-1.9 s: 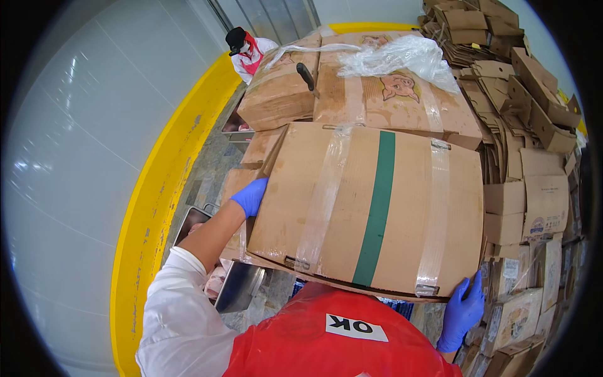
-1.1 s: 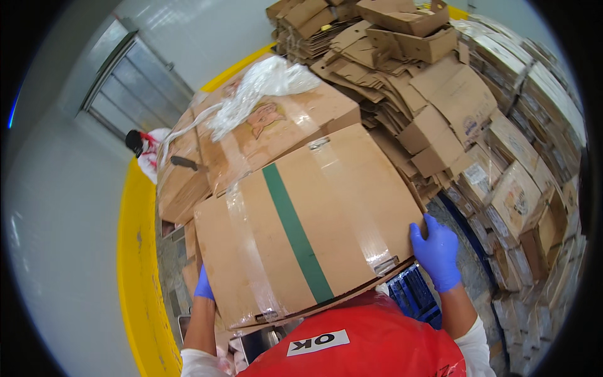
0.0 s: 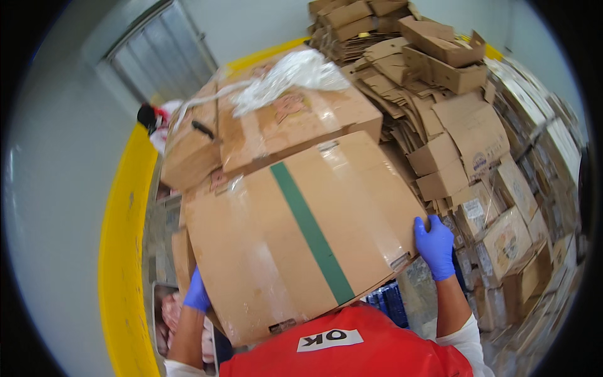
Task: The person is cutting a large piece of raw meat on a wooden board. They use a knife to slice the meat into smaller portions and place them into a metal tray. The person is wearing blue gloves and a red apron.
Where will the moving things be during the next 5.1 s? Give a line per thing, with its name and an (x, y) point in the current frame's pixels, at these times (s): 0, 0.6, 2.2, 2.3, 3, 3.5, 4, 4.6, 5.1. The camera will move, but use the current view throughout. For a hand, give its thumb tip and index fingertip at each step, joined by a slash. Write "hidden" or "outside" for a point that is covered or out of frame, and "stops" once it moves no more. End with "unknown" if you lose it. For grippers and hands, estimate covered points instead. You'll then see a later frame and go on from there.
cardboard box lid with green stripe: (301, 236) (306, 231) (485, 147) (507, 178) (508, 330) hidden (550, 273) stops
white translucent plastic liner: hidden hidden (323, 273) (323, 273) (323, 273) (323, 273) (323, 273) (291, 277) (258, 298)
left hand: (208, 256)/(224, 255) (214, 251)/(232, 253) (305, 26)/(322, 30) (376, 27)/(392, 33) (508, 361)/(516, 345) unknown
right hand: (417, 222)/(429, 219) (429, 211)/(436, 216) (530, 303)/(530, 298) (524, 330)/(524, 325) (488, 361)/(490, 340) (552, 322)/(550, 307) (441, 338)/(439, 340) (392, 265)/(394, 234) (341, 256)/(340, 258)

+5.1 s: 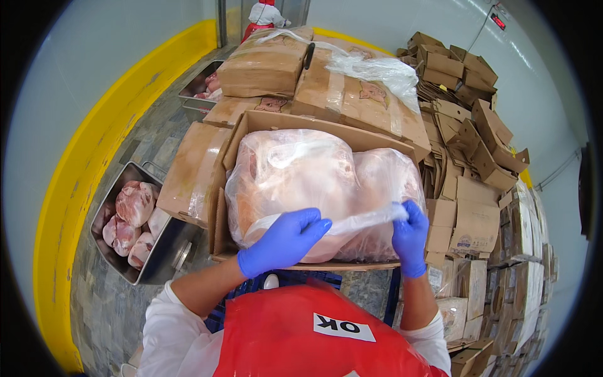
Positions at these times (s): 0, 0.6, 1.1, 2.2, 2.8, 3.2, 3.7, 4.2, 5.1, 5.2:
white translucent plastic liner: (320, 198) (363, 194) (289, 196) (225, 217) (226, 277) (157, 296) (155, 340) outside outside outside
left hand: (325, 220)/(309, 230) (380, 182)/(367, 162) (189, 141)/(195, 139) (246, 234)/(232, 207) (251, 299)/(247, 281) (121, 338)/(118, 326) (134, 358)/(131, 349) outside outside outside
right hand: (393, 213)/(391, 214) (376, 169)/(374, 154) (387, 254)/(404, 209) (308, 258)/(292, 207) (298, 261)/(279, 209) (310, 262)/(287, 222) (307, 251)/(288, 210) (332, 207)/(321, 179) (327, 222)/(313, 178) (326, 223)/(312, 180)

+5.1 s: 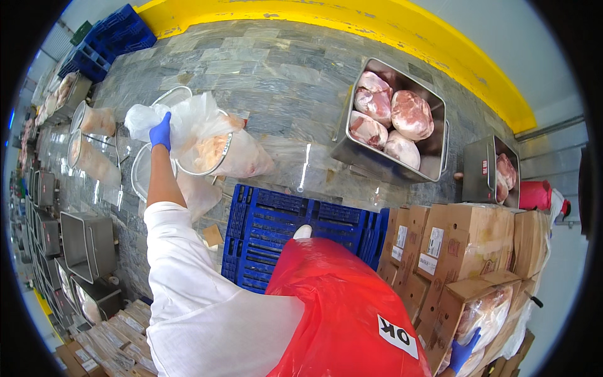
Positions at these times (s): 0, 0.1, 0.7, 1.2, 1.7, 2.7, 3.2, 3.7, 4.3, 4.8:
white translucent plastic liner: (177, 121) (178, 126) (214, 149) hidden hidden hidden hidden hidden hidden hidden
left hand: (167, 112)/(162, 120) (173, 116)/(167, 125) (314, 150)/(307, 143) (478, 316)/(487, 313) (502, 297)/(509, 291) (501, 295)/(508, 288) (490, 316)/(509, 304) (516, 298)/(513, 296) (508, 298)/(511, 290) (496, 306)/(509, 293)
right hand: (454, 341)/(480, 327) (453, 341)/(480, 327) (449, 337)/(476, 328) (448, 339)/(469, 332) (482, 324)/(495, 319) (493, 318)/(497, 316) (512, 328)/(512, 328) (500, 323)/(505, 324) (500, 320)/(498, 321) (499, 325)/(497, 328)

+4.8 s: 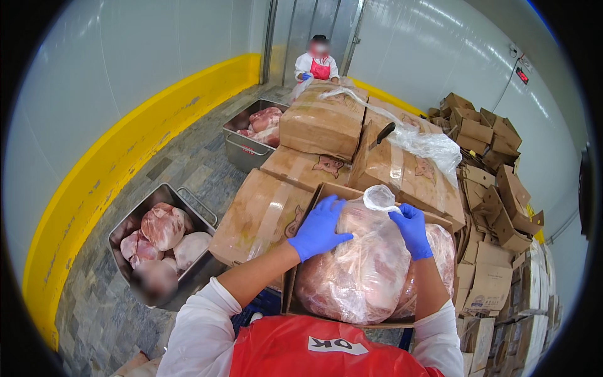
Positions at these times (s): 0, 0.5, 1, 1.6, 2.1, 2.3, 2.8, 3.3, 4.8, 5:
clear plastic meat wrap: (366, 240) (363, 241) (362, 233) (367, 233) (363, 240) (359, 245) (360, 248) (364, 238) (359, 255) (359, 255)
left hand: (349, 230)/(342, 202) (350, 210)/(348, 208) (333, 208)/(334, 204) (297, 234)/(300, 228) (304, 244)/(305, 237) (332, 254)/(332, 245) (324, 258)/(327, 247) (319, 268)/(318, 250) (318, 299)/(332, 281) (321, 297)/(334, 279)
right hand: (390, 214)/(393, 218) (389, 227)/(392, 222) (400, 219)/(405, 221) (403, 204)/(406, 209) (389, 206)/(393, 205) (378, 236)/(384, 229) (362, 234)/(367, 232) (383, 193)/(380, 204) (352, 309)/(362, 292) (352, 307)/(363, 291)

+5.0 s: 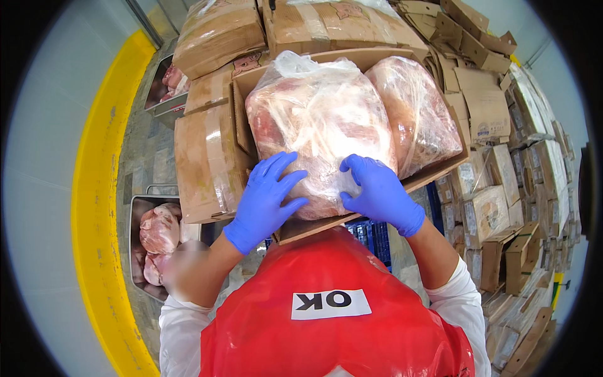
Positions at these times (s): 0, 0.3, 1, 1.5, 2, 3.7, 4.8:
clear plastic meat wrap: (318, 130) (319, 136) (317, 141) (322, 143) (325, 142) (316, 169) (316, 131)
left hand: (304, 202)/(304, 173) (307, 200)/(306, 170) (308, 199)/(307, 169) (320, 204)/(324, 178) (317, 202)/(321, 178) (281, 206)/(279, 199) (287, 140)/(281, 132)
right hand: (347, 194)/(347, 169) (351, 206)/(355, 198) (369, 207)/(370, 191) (352, 215)/(351, 207) (350, 206)/(352, 201) (335, 209)/(327, 194) (340, 120)/(335, 114)

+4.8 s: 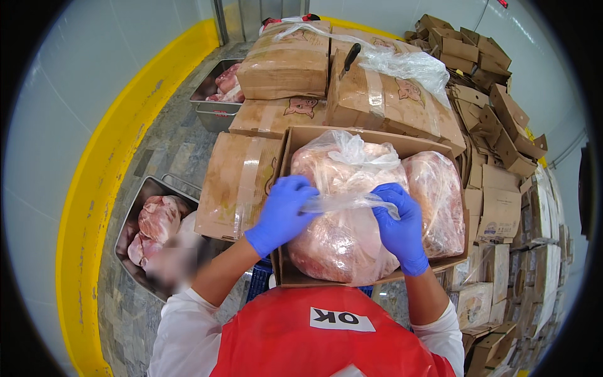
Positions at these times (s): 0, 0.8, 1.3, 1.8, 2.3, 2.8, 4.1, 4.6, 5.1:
large raw pork leg: (347, 212) (347, 212) (346, 215) (329, 225) (334, 203) (326, 198) (342, 199) stops
clear plastic meat wrap: (349, 203) (339, 205) (344, 199) (333, 212) (369, 186) (369, 191) (383, 227) (389, 219) (347, 222)
left hand: (322, 202)/(320, 193) (311, 197)/(311, 192) (297, 245)/(303, 228) (285, 228)/(300, 226) (351, 169)/(357, 173) (429, 244)/(417, 244) (330, 296)/(340, 272) (364, 232)/(365, 224) (332, 256)/(325, 246)
right hand: (373, 202)/(371, 196) (373, 218)/(368, 189) (337, 120)/(337, 120) (349, 148)/(349, 150) (428, 148)/(430, 153) (411, 131)/(403, 131) (437, 223)/(441, 207) (444, 215)/(448, 204) (376, 225)/(379, 191)

